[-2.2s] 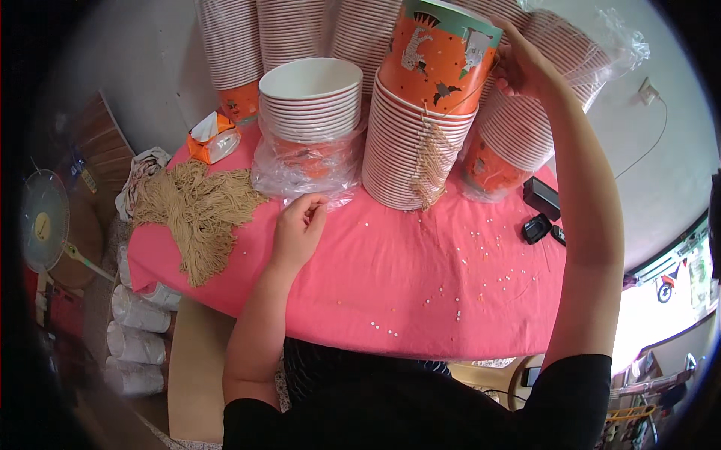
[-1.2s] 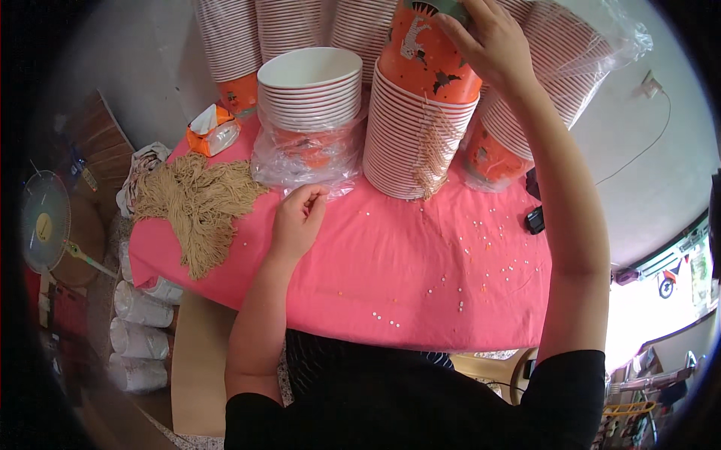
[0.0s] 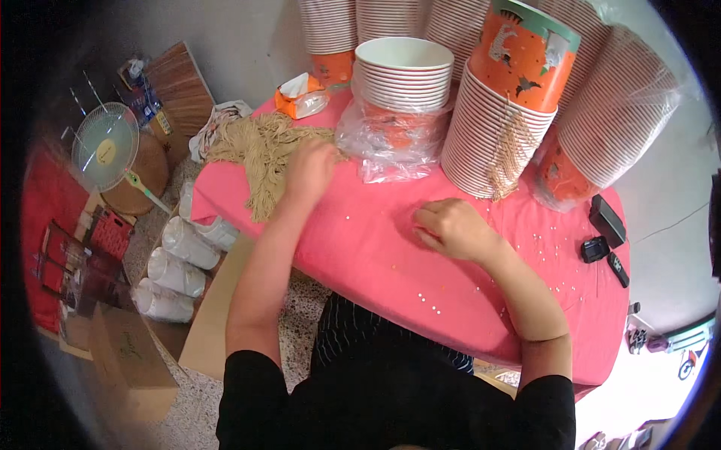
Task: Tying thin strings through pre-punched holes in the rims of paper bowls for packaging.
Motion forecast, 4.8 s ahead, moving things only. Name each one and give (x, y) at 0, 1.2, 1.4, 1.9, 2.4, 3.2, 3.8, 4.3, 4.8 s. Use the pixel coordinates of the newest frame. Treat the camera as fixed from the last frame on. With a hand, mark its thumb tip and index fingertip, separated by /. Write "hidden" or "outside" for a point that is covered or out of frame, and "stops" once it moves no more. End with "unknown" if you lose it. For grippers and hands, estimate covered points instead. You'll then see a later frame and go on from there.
orange paper bowl with white interior: (404, 57) (404, 57) (404, 57) (396, 56) (392, 51) (413, 186) (463, 199) (473, 207) (472, 204)
thin tan string: hidden (308, 153) (344, 150) (369, 166) (371, 168) (337, 153) (379, 218) (366, 246) (366, 244)
left hand: (330, 159)/(332, 154) (320, 147)/(319, 143) (364, 146)/(364, 143) (396, 172)/(394, 172) (401, 175)/(399, 172) (355, 145)/(358, 146) (397, 215)/(400, 213) (428, 276)/(433, 268) (436, 275)/(440, 266)
right hand: (418, 232)/(424, 220) (416, 230)/(421, 218) (434, 166)/(428, 143) (417, 72)/(420, 72) (420, 56)/(430, 54) (465, 225)/(473, 214) (465, 251)/(465, 236) (449, 291)/(442, 270) (452, 282)/(448, 266)

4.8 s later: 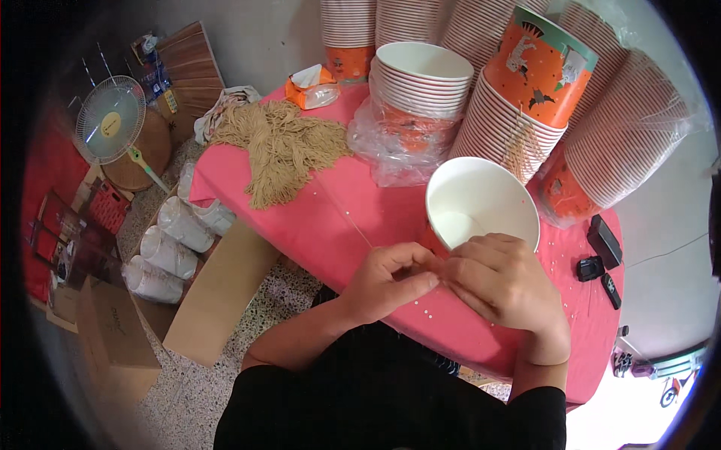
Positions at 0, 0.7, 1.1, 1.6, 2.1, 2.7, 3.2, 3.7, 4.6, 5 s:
thin tan string: (366, 241) (346, 228) (349, 229) (348, 230) (350, 231) (352, 232) (354, 233) (353, 234) (427, 232) (493, 212)
left hand: (434, 279)/(438, 270) (424, 233)/(419, 229) (427, 235)/(423, 230) (424, 234)/(423, 231) (428, 238)/(423, 231) (429, 237)/(425, 230) (429, 243)/(426, 232) (423, 242)/(420, 236) (418, 242)/(415, 235) (404, 240)/(410, 233)
right hand: (450, 288)/(448, 271) (460, 232)/(461, 224) (459, 239)/(454, 225) (458, 238)/(450, 225) (456, 239)/(451, 225) (453, 233)/(446, 226) (452, 235)/(450, 233) (452, 230)/(451, 226) (504, 208)/(509, 204) (598, 179)/(600, 174)

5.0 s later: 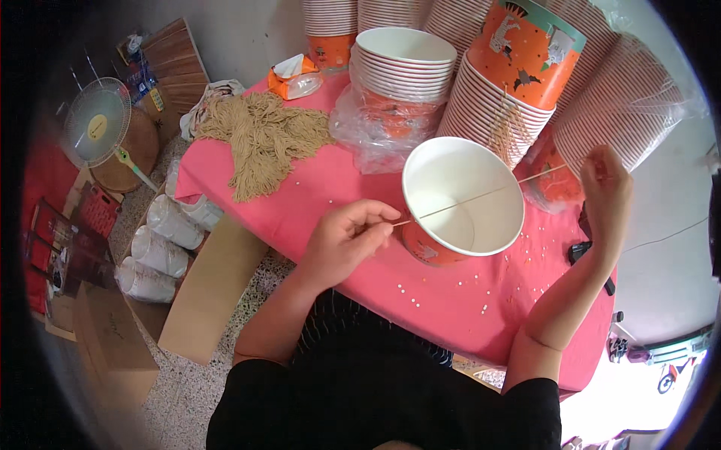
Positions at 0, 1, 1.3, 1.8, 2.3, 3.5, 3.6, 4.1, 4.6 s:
thin tan string: (479, 197) (431, 228) (446, 208) (439, 196) (425, 195) (426, 212) (423, 212) (427, 215) (417, 218)
left hand: (387, 228)/(394, 220) (368, 194)/(377, 188) (407, 194)/(410, 188) (424, 214)/(425, 212) (409, 198)/(418, 209) (420, 218)/(425, 213) (416, 224)/(420, 216) (418, 216)/(418, 209) (408, 210)/(410, 207)
right hand: (588, 163)/(591, 158) (471, 230)/(468, 224) (464, 211)/(465, 208) (449, 195)/(449, 185) (441, 208)/(442, 196) (438, 214)/(442, 208) (436, 217)/(441, 209) (435, 213)/(435, 216) (426, 221)/(433, 214)

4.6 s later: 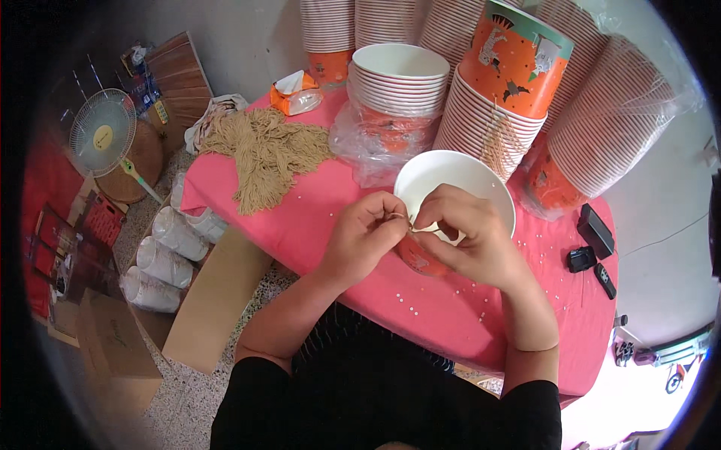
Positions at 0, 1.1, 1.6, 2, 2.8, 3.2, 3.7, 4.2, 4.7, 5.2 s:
orange paper bowl with white interior: (452, 211) (452, 211) (452, 211) (452, 211) (452, 211) (452, 211) (453, 210) (421, 208) stops
thin tan string: (412, 228) (419, 224) (425, 217) (423, 214) (426, 204) (458, 193) (461, 193) (495, 188) (430, 189) (430, 161)
left hand: (404, 221)/(405, 218) (410, 231)/(412, 225) (407, 222)/(411, 213) (398, 225)/(401, 218) (407, 214)/(406, 211) (401, 219)/(402, 218) (418, 260)/(421, 238) (378, 164)/(380, 155) (375, 171)/(383, 174) (326, 152)/(340, 160)
right hand: (421, 231)/(427, 224) (430, 230)/(433, 222) (439, 222)/(441, 216) (445, 216)/(446, 208) (455, 221)/(450, 195) (507, 179)/(515, 172) (511, 178)/(518, 171) (547, 212)/(541, 195) (507, 224)/(506, 216) (539, 180)/(540, 183)

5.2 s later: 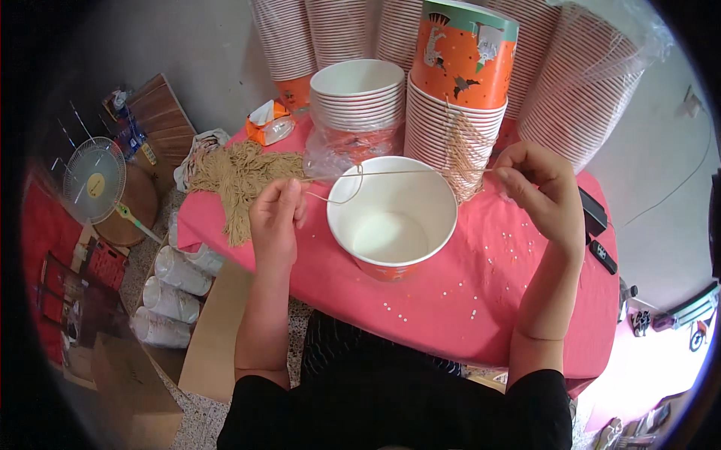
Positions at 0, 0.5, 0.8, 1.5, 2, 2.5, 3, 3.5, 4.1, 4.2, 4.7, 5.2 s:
orange paper bowl with white interior: (392, 217) (392, 217) (392, 217) (389, 208) (391, 206) (391, 206) (391, 203) (415, 209) (424, 214) stops
thin tan string: (385, 172) (389, 170) (436, 237) (417, 225) (408, 212) (400, 199) (408, 191) (437, 201) (454, 205) (454, 206) (437, 206) (443, 207)
left hand: (292, 180)/(307, 185) (306, 187)/(313, 187) (386, 253)/(383, 232) (340, 232)/(351, 216) (394, 262)/(381, 255) (371, 245)/(368, 234) (370, 243)/(369, 226) (365, 268)/(374, 256) (363, 280)/(374, 267) (364, 281)/(375, 267) (378, 266)/(369, 257) (385, 262)/(379, 256)
right hand: (498, 171)/(499, 174) (506, 148)/(506, 169) (507, 145)/(510, 161) (442, 189)/(462, 197) (388, 258)/(412, 256) (391, 247)/(381, 217) (408, 227)/(406, 224) (408, 254)/(412, 248) (406, 273)/(415, 267) (406, 274)/(415, 267) (402, 265)/(400, 261) (402, 257)/(395, 251)

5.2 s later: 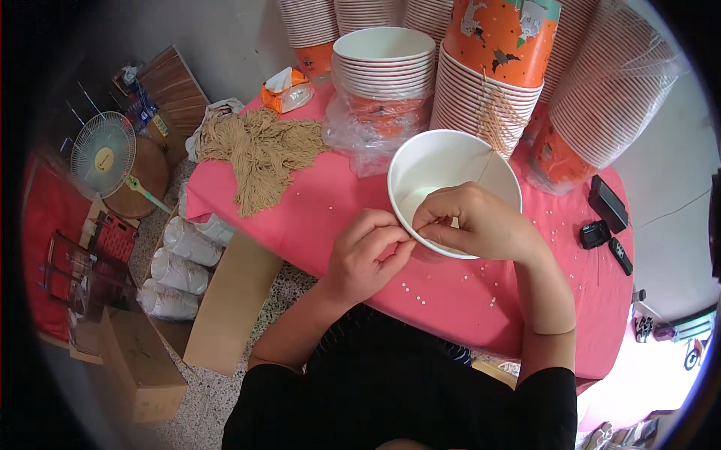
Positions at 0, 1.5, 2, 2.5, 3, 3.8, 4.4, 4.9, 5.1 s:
thin tan string: (475, 186) (435, 224) (440, 212) (419, 203) (432, 208) (425, 220) (420, 227) (422, 224) (417, 221)
left hand: (409, 241)/(404, 234) (398, 186)/(396, 175) (424, 215)/(423, 207) (404, 197)/(409, 199) (408, 214)/(413, 208) (413, 224)/(422, 220) (417, 236)/(417, 231) (413, 227)/(414, 223) (412, 226)/(410, 218)
right hand: (428, 236)/(421, 230) (446, 218)/(434, 197) (450, 225)/(437, 195) (435, 213)/(440, 198) (457, 203)/(464, 195) (442, 224)/(450, 215) (435, 227)/(440, 219) (426, 221)/(431, 228) (424, 218)/(432, 223)

